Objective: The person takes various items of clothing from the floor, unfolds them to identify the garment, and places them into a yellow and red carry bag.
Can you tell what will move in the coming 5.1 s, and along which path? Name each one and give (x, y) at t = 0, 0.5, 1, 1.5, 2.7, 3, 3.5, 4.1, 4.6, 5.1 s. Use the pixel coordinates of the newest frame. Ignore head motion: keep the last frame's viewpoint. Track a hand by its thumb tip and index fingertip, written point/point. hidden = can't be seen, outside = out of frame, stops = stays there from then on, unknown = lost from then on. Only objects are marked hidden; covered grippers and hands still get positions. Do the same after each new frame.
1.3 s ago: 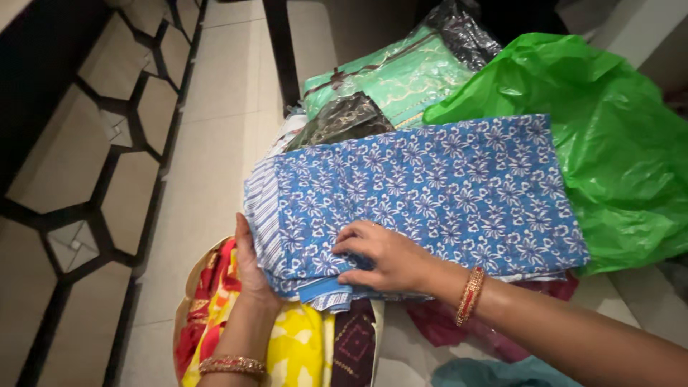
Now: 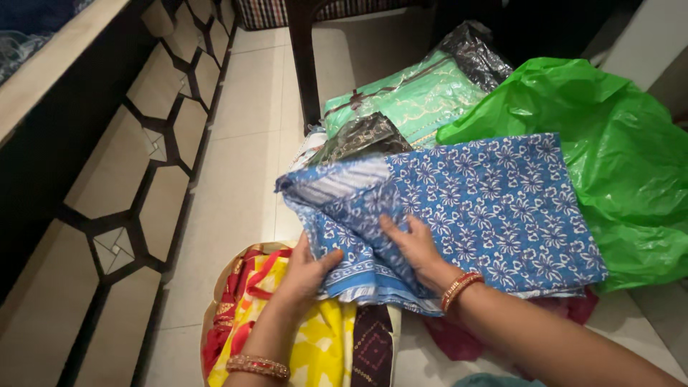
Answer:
blue floral printed cloth: (446, 220) (451, 218) (446, 223) (452, 224) (429, 225) (428, 226) (428, 220) (434, 221) (431, 223) (428, 224)
left hand: (340, 251)/(324, 225) (302, 228)/(257, 178) (336, 186)/(325, 145) (353, 176)/(349, 190) (393, 307)/(383, 272) (388, 300)/(378, 276) (384, 253)/(376, 252) (341, 247)/(354, 253) (358, 265)/(356, 256) (352, 216)/(336, 213)
right hand: (383, 218)/(384, 221) (365, 207)/(365, 196) (382, 229)/(379, 228) (369, 222)/(365, 210) (453, 316)/(446, 270) (470, 311)/(459, 281) (469, 250)/(469, 253) (487, 297)/(486, 269) (482, 263)/(489, 265) (472, 221)/(482, 231)

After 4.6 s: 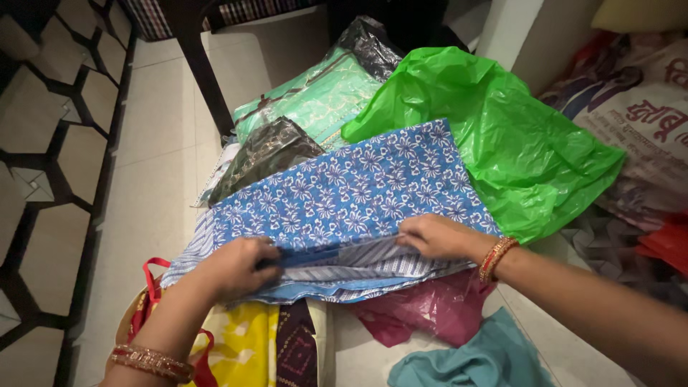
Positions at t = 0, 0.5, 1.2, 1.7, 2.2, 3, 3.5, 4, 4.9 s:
left hand: (276, 275)/(276, 266) (265, 225)/(251, 225) (226, 229)/(232, 224) (244, 269)/(239, 263) (329, 299)/(347, 278) (331, 308)/(343, 281) (329, 293)/(308, 238) (308, 272)/(310, 262) (273, 249)/(269, 236)
right hand: (400, 243)/(407, 243) (384, 204)/(398, 212) (397, 191)/(410, 222) (405, 268)/(397, 242) (395, 269)/(396, 252) (402, 276)/(408, 255) (394, 269)/(381, 236) (396, 271)/(382, 241) (390, 232)/(403, 219)

